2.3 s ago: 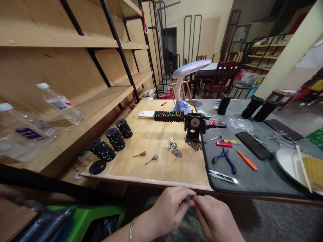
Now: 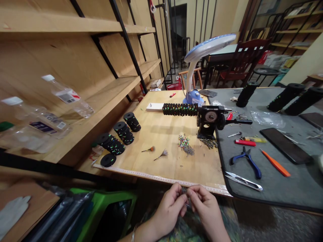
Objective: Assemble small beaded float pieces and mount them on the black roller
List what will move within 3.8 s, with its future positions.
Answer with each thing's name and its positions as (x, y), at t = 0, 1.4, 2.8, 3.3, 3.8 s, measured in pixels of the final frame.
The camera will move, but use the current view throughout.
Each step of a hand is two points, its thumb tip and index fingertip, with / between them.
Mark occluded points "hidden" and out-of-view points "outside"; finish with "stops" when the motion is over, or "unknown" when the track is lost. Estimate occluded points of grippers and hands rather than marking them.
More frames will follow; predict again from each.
dark gray bundle of line stoppers: (184, 192) (181, 189) (184, 193) (178, 189) (177, 187)
right hand: (188, 190)/(188, 196) (186, 194)/(188, 206) (192, 188)/(192, 194) (191, 189)/(190, 196) (186, 194)/(187, 200)

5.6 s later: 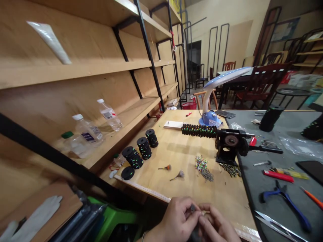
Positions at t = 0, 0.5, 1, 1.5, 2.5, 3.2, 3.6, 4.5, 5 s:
dark gray bundle of line stoppers: (192, 210) (178, 192) (167, 179) (188, 216) (187, 215) (188, 216) (189, 219) (191, 221) (190, 222)
orange bundle of line stoppers: (168, 168) (168, 167) (172, 181) (194, 219) (191, 219) (191, 220) (192, 223) (194, 223) (195, 224)
left hand: (200, 215)/(201, 219) (164, 169)/(170, 167) (173, 181)/(173, 181) (199, 220)/(199, 223) (202, 222)/(195, 227) (202, 223)/(195, 227) (201, 227)/(197, 232) (204, 226)/(200, 232) (204, 225)/(200, 232)

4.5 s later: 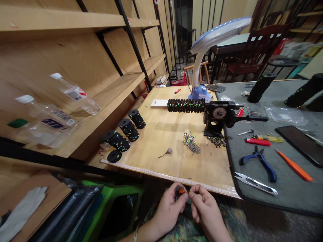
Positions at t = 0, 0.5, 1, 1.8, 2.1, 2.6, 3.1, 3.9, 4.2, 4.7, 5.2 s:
dark gray bundle of line stoppers: (178, 190) (177, 190) (176, 188) (172, 181) (170, 178) (147, 145) (158, 158) (179, 182) (182, 187) (183, 185) (187, 190)
orange bundle of line stoppers: (181, 191) (182, 191) (179, 191) (177, 183) (177, 180) (158, 142) (165, 142) stops
left hand: (190, 192)/(186, 197) (189, 191)/(186, 196) (188, 196)/(185, 197) (183, 188)/(181, 186) (181, 183)/(178, 185) (158, 145)/(155, 146) (167, 158)/(165, 162) (192, 185)/(188, 189) (192, 190)/(190, 195) (188, 186)/(184, 192) (194, 192)/(189, 197)
right hand: (190, 188)/(191, 194) (195, 185)/(194, 190) (194, 186)/(193, 192) (189, 193)/(191, 202) (189, 193)/(191, 202) unknown

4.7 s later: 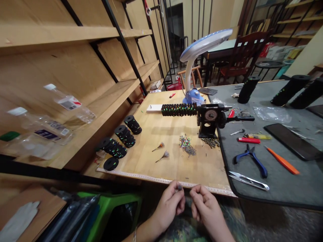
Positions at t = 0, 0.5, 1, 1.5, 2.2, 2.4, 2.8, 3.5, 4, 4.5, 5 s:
dark gray bundle of line stoppers: (180, 188) (184, 193) (183, 190) (180, 187) (181, 189) (181, 189) (182, 191) (185, 192) (183, 191) (179, 192) (176, 179)
left hand: (185, 188)/(181, 194) (191, 194)/(186, 199) (190, 190)/(187, 197) (187, 189)/(184, 194) (187, 190)/(183, 195) (187, 190)/(183, 196) (188, 193)/(184, 199) (190, 194)/(187, 200) (189, 197)/(186, 200) (190, 195)/(189, 198) (180, 180)/(178, 188)
right hand: (190, 189)/(191, 197) (188, 190)/(189, 196) (189, 189)/(189, 197) (191, 189)/(192, 197) (188, 192)/(189, 203) (188, 191)/(189, 201) (188, 190)/(187, 197) (192, 186)/(192, 193) (192, 187)/(192, 193) (191, 189)/(191, 195) (185, 201)/(189, 207)

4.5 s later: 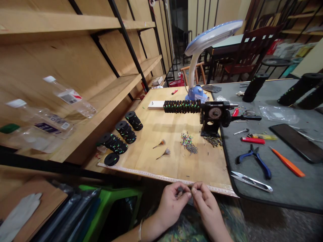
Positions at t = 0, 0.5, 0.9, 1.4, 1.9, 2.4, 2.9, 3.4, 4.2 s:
dark gray bundle of line stoppers: (180, 190) (177, 177) (174, 174) (179, 184) (180, 186) (181, 188) (180, 187) stops
left hand: (191, 193)/(190, 196) (181, 179)/(179, 186) (178, 173)/(175, 180) (185, 188)/(180, 191) (186, 189)/(181, 193) (185, 192)/(182, 196) (185, 191)/(181, 195) stops
right hand: (193, 187)/(192, 193) (186, 199)/(190, 205) (190, 202)/(196, 208) (193, 190)/(194, 197) (190, 190)/(190, 195) (188, 191)/(187, 195) (186, 196)/(189, 203) (188, 193)/(190, 199) (184, 199)/(185, 207)

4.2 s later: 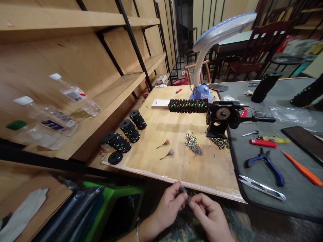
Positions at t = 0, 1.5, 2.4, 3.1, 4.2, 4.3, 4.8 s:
dark gray bundle of line stoppers: (182, 190) (186, 196) (185, 192) (181, 186) (179, 180) (182, 183) (181, 180)
left hand: (190, 193)/(184, 198) (190, 198)/(187, 206) (188, 198)/(186, 199) (186, 190)/(187, 195) (186, 184)/(186, 188) (190, 187)/(190, 189) (194, 182)/(190, 189)
right hand: (189, 203)/(190, 211) (193, 194)/(192, 198) (195, 191)/(194, 199) (190, 197)/(190, 204) (198, 192)/(199, 202) (197, 192)/(198, 203) (205, 186)/(201, 176)

